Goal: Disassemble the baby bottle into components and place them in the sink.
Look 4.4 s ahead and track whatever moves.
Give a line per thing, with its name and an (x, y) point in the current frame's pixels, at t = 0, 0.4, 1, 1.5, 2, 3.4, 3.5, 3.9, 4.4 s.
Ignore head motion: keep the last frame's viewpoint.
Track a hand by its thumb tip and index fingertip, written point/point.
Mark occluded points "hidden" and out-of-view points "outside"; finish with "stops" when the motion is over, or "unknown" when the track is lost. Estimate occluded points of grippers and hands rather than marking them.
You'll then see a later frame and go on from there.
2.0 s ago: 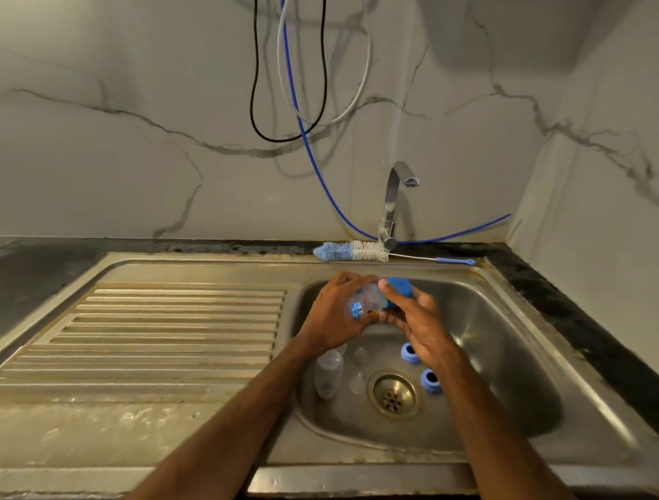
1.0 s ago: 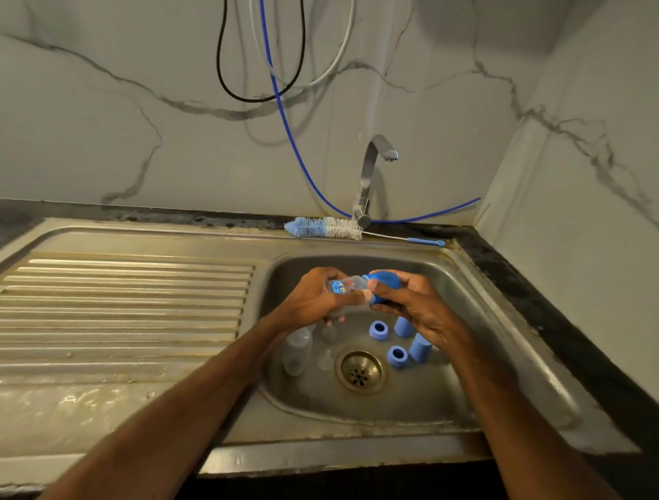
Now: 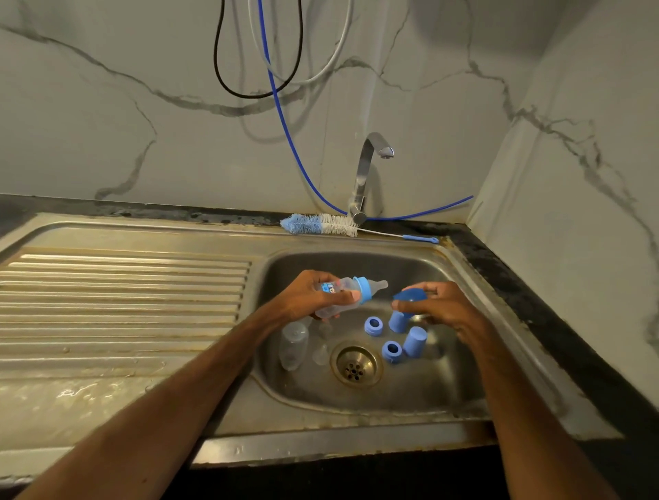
clear baby bottle body with blue print: (337, 295) (336, 296) (339, 300) (341, 303) (342, 301) (350, 283) (349, 285) (346, 282) (334, 288)
dark blue domed bottle cap: (410, 299) (427, 368) (431, 385) stops
sky blue screw ring: (364, 289) (360, 285) (363, 291) (366, 294) (366, 299) (378, 288) (376, 288) (375, 284) (368, 286)
left hand: (355, 294)/(347, 290) (354, 299)/(343, 282) (357, 303)/(347, 288) (359, 306)/(349, 290) (361, 316)/(351, 292) (355, 299)/(349, 266) (352, 279)/(345, 279) (347, 265)/(341, 278) (328, 258)/(327, 292)
right hand: (393, 304)/(400, 295) (433, 378)/(430, 363) (426, 381)/(436, 358) (426, 377)/(436, 359) (395, 288)/(389, 307) (374, 286)/(373, 274) (373, 290)/(373, 272) (372, 292)/(371, 270) (365, 302)/(366, 274)

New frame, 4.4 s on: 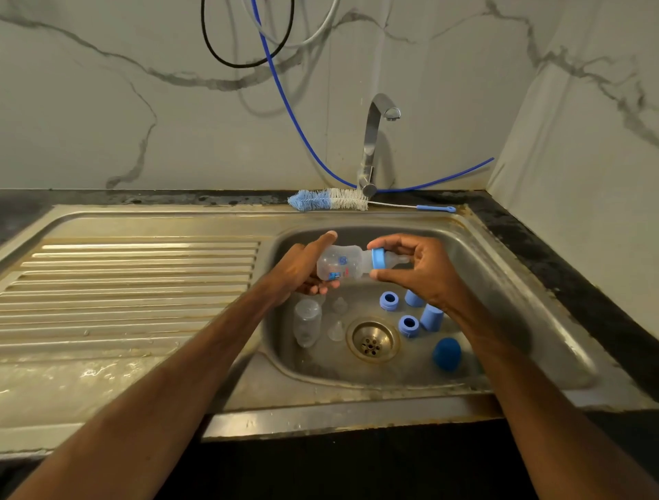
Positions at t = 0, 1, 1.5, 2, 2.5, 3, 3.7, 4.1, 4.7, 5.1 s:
clear baby bottle body with blue print: (342, 263) (322, 348) (322, 349) (322, 354) (316, 356) stops
sky blue screw ring: (378, 259) (380, 287) (378, 291) (378, 293) (376, 288) (379, 258) (368, 288) (359, 282) (364, 281) (358, 289)
clear silicone nipple: (396, 260) (396, 283) (393, 287) (393, 288) (391, 283) (389, 265) (376, 285) (369, 278) (371, 276) (368, 287)
left hand: (335, 233)/(337, 267) (320, 359)/(342, 329) (307, 367)/(333, 332) (309, 366)/(333, 342) (348, 355)/(356, 308) (391, 265)/(382, 250) (376, 282)/(371, 295) (363, 268)/(368, 286) (366, 271)/(373, 289) (367, 284)/(364, 297)
right hand: (375, 276)/(375, 246) (373, 296)/(377, 281) (370, 301)/(374, 286) (370, 303)/(374, 289) (370, 298)/(371, 281) (390, 255)/(389, 255) (381, 288)/(375, 281) (374, 284)/(365, 279) (373, 276)/(374, 270) (373, 294)/(366, 290)

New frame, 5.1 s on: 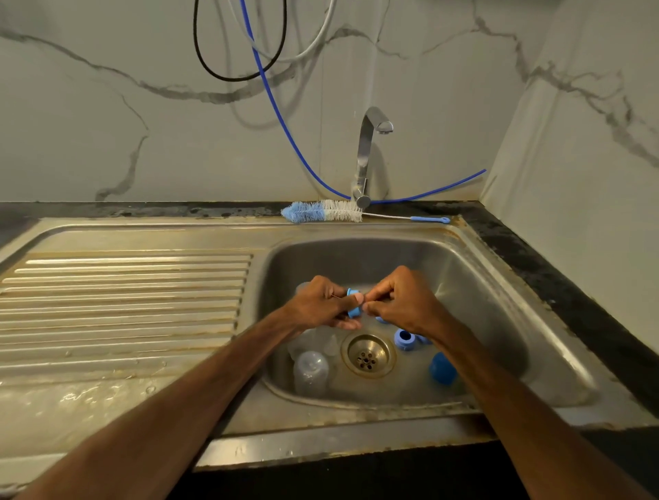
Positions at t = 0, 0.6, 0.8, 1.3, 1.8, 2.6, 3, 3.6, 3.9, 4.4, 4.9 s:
sky blue screw ring: (353, 303) (354, 287) (357, 287) (360, 286) (362, 282) (384, 307) (380, 306) (408, 361) (411, 365) stops
clear silicone nipple: (362, 301) (363, 288) (365, 287) (370, 288) (352, 284) (337, 267) (340, 273) (353, 288) (356, 291) (356, 296) (347, 305)
left hand: (362, 297)/(359, 311) (364, 286)/(364, 294) (366, 286)/(363, 295) (370, 288)/(370, 293) (378, 295)/(364, 287) (340, 259)/(338, 269) (349, 280)/(340, 275) (363, 304)/(359, 291) (363, 303)/(361, 293) (364, 310)/(362, 298) (360, 318)/(350, 305)
right hand: (368, 308)/(361, 304) (367, 292)/(369, 287) (371, 295)/(370, 286) (369, 290)/(373, 283) (379, 283)/(366, 281) (369, 294)/(372, 295) (369, 308)/(373, 301) (401, 368)/(411, 356) (402, 369)/(417, 353) (406, 368)/(418, 350) (361, 306)/(359, 306)

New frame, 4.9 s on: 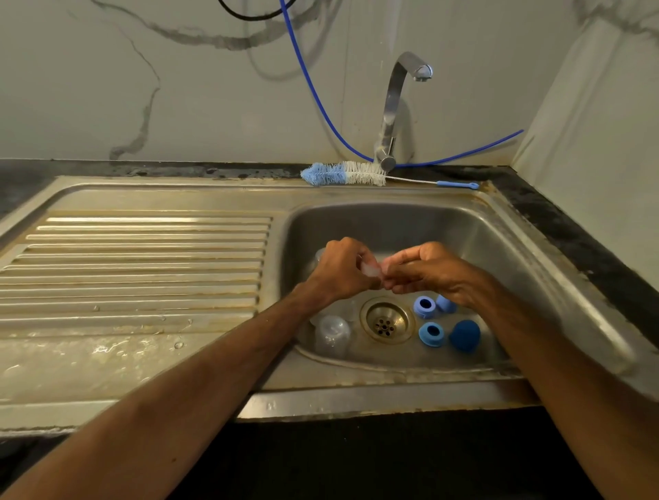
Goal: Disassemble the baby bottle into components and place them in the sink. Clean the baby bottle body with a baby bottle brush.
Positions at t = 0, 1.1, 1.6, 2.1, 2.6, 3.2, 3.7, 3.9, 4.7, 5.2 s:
clear silicone nipple: (372, 269) (358, 334) stops
blue and white bottle brush: (361, 173) (361, 173) (361, 173) (361, 173) (361, 173) (361, 173) (359, 174) (368, 176) (367, 197) (381, 181)
plain clear baby bottle body: (320, 256) (320, 256) (320, 256) (320, 256) (320, 256) (320, 256) (320, 256) (320, 256) (372, 232) (365, 181)
left hand: (383, 283)/(373, 271) (352, 253)/(360, 250) (353, 255)/(360, 252) (351, 251)/(359, 247) (351, 251)/(356, 246) (332, 241)/(337, 232) (330, 241)/(333, 234) (343, 252)/(325, 236) (350, 254)/(329, 223) (331, 189)/(318, 192)
right hand: (386, 271)/(383, 271) (372, 328)/(364, 329) (377, 322)/(364, 324) (374, 269)/(370, 271) (376, 243)/(375, 235) (411, 190)/(415, 176) (413, 181)/(411, 187) (416, 196)/(418, 217) (411, 231)/(407, 227) (426, 222)/(414, 222)

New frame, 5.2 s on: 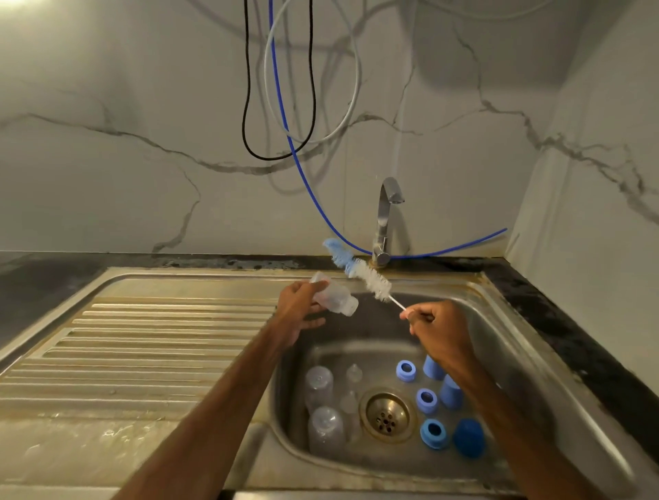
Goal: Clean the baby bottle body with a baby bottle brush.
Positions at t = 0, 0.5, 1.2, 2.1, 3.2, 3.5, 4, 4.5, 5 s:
blue and white bottle brush: (370, 278) (358, 286) (356, 316) (325, 303) (320, 308) (327, 298) (328, 298) (322, 308) (326, 302)
plain clear baby bottle body: (334, 295) (306, 282) (277, 281) (284, 282) stops
left hand: (328, 284)/(318, 285) (289, 269)/(307, 283) (275, 267)/(282, 278) (281, 270)/(290, 278) (276, 270)/(299, 279) (279, 270)/(294, 278) (278, 272)/(296, 279) (275, 271)/(292, 277) (277, 271)/(290, 279)
right hand: (413, 315)/(400, 316) (396, 315)/(387, 325) (399, 328)/(413, 351) (404, 354)/(407, 343) (398, 340)/(405, 354) (409, 330)/(410, 358) (411, 329)/(411, 358) (412, 328)/(410, 359) (404, 334)/(402, 364)

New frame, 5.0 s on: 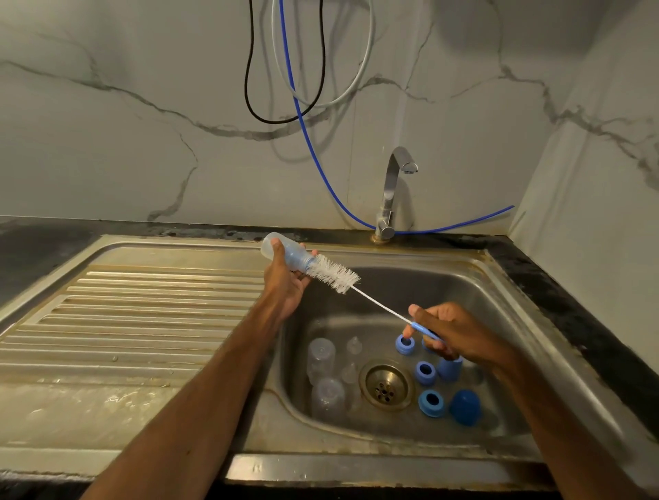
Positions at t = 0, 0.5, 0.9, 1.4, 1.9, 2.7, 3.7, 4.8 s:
blue and white bottle brush: (334, 273) (361, 273) (369, 272) (369, 275) (359, 270) (355, 273) (349, 263) (365, 270)
plain clear baby bottle body: (286, 252) (311, 251) (321, 254) (306, 252) (301, 247) stops
left hand: (280, 242)/(293, 251) (305, 242)/(295, 241) (315, 245)/(313, 244) (298, 243)/(301, 245) (292, 238)/(294, 240) (299, 239)/(292, 238) (298, 237)/(281, 241) (298, 238)/(293, 238)
right hand: (411, 307)/(407, 336) (443, 324)/(439, 338) (446, 313)/(443, 329) (454, 316)/(455, 329) (440, 316)/(446, 345) (430, 316)/(435, 347) (420, 309)/(428, 341) (441, 307)/(452, 337)

